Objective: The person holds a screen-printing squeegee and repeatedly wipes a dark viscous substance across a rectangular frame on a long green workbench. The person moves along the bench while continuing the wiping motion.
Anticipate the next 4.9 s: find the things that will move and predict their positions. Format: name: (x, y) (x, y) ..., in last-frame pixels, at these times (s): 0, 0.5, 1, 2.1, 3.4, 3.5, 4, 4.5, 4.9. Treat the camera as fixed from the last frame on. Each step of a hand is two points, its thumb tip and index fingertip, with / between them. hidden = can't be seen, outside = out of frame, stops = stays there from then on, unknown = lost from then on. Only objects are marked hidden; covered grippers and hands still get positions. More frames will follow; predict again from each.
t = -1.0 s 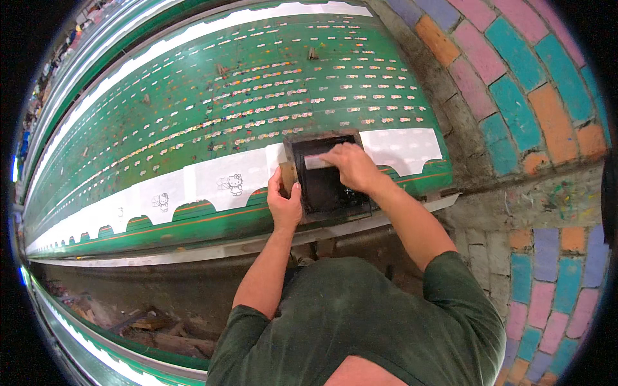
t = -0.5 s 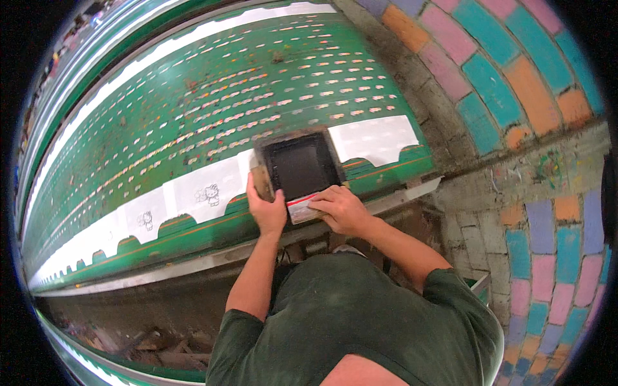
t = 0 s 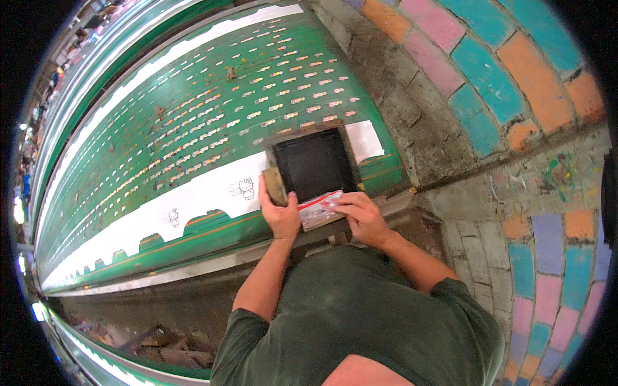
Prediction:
wooden screen-printing frame with black ink: (314, 172) (339, 167) (339, 167) (335, 167) (133, 336) (128, 338) (116, 360) (103, 361) (82, 340)
squeegee with red stripe: (322, 210) (345, 202) (328, 154) (342, 200) (155, 340) (146, 340) (124, 356) (105, 354) (85, 335)
left hand: (291, 194)/(260, 176) (316, 185)/(286, 165) (308, 180)/(282, 167) (310, 179)/(279, 167) (149, 354)/(147, 367) (141, 355)/(141, 367) (126, 372)/(131, 385) (109, 368)/(116, 381) (87, 347)/(91, 358)
right hand: (347, 213)/(334, 207) (364, 205)/(350, 198) (344, 152)/(331, 148) (388, 114)/(372, 119) (139, 224)/(139, 222) (129, 221)/(129, 219) (83, 263)/(82, 263) (68, 292)/(70, 292) (57, 261)/(60, 260)

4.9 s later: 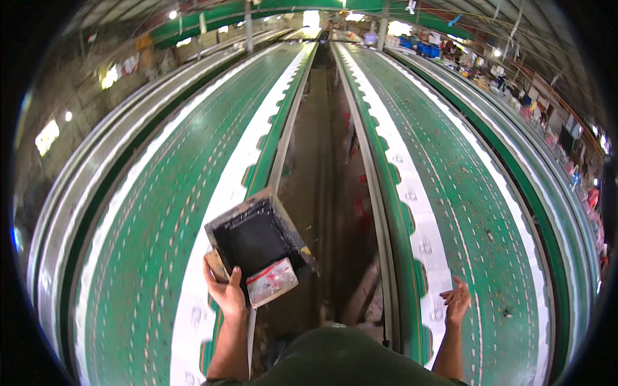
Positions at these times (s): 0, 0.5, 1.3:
wooden screen-printing frame with black ink: (258, 246) (259, 157) (313, 83)
squeegee with red stripe: (271, 283) (269, 181) (314, 94)
left hand: (238, 270)/(206, 256) (246, 169)/(222, 163) (304, 85)/(292, 81)
right hand: (461, 283)/(452, 278) (395, 155)/(387, 148) (411, 133)/(414, 132)

